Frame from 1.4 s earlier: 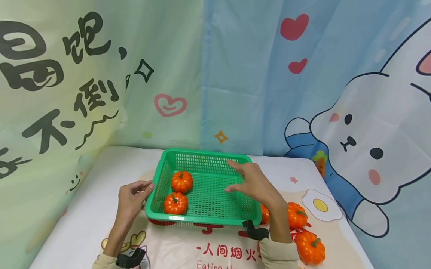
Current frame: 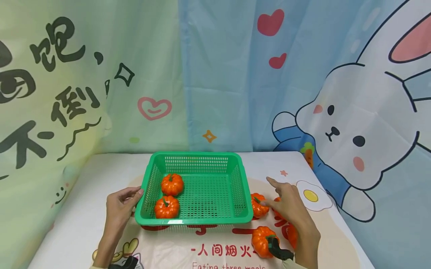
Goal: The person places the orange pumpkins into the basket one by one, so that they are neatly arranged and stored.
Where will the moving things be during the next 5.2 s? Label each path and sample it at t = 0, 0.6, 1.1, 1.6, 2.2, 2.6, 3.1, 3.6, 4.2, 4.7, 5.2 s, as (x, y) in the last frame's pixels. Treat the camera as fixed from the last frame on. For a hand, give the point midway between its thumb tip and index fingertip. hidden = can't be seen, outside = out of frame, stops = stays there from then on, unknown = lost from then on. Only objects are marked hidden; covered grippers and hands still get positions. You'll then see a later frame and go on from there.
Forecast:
right hand: (267, 187) (279, 194) (286, 199) (286, 201) (287, 201) (287, 201) (286, 200) (286, 200) (286, 199) (285, 198) (282, 197)

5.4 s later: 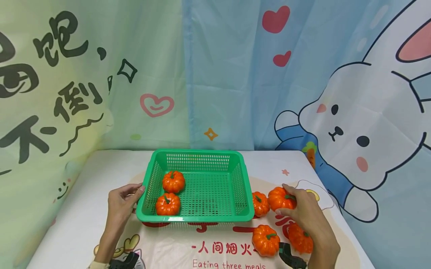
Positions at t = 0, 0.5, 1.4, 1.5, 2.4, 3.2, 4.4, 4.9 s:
small orange pumpkin: (281, 200) (280, 200) (275, 201) (275, 201) (264, 198) (255, 197) (238, 195) (230, 197)
right hand: (282, 197) (281, 197) (276, 198) (275, 197) (264, 193) (255, 193) (239, 191) (231, 193)

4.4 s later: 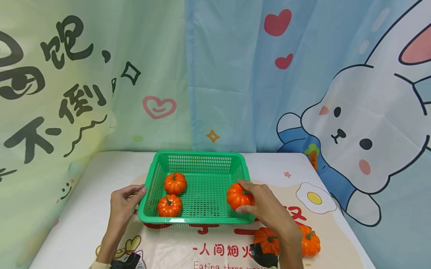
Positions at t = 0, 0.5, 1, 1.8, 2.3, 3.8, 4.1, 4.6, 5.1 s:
small orange pumpkin: (240, 197) (232, 198) (224, 202) (213, 203) (207, 205) (198, 206) stops
right hand: (241, 193) (232, 195) (224, 198) (214, 199) (209, 200) (200, 203) (200, 203) (201, 202) (203, 200)

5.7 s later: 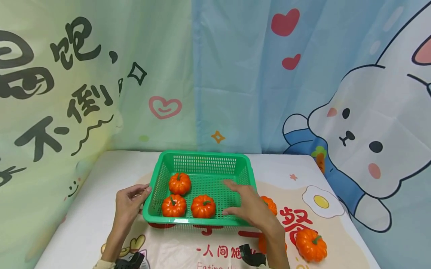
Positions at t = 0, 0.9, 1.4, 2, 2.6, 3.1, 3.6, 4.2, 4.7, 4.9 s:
right hand: (227, 194) (264, 193) (269, 196) (268, 202) (268, 204) (268, 204) (270, 203) (273, 202) (276, 202) (278, 202)

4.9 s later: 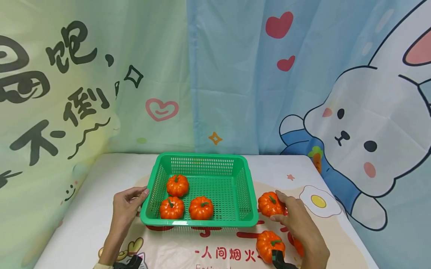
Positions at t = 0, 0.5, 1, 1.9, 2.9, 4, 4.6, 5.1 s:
small orange pumpkin: (271, 205) (273, 202) (272, 201) (271, 198) (258, 195) (236, 188) (225, 184) (217, 182)
right hand: (275, 202) (277, 200) (277, 199) (275, 196) (263, 192) (241, 185) (230, 182) (221, 186)

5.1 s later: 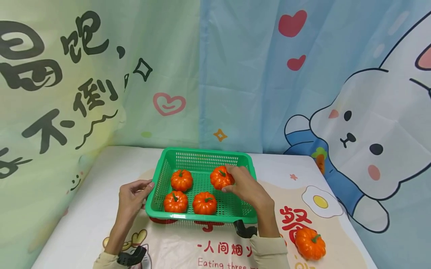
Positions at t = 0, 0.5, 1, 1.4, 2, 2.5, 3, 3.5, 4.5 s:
small orange pumpkin: (222, 179) (218, 176) (212, 174) (209, 175) (208, 180) stops
right hand: (225, 182) (222, 180) (216, 177) (215, 178) (214, 182) (212, 181) (213, 182) (221, 174) (269, 191)

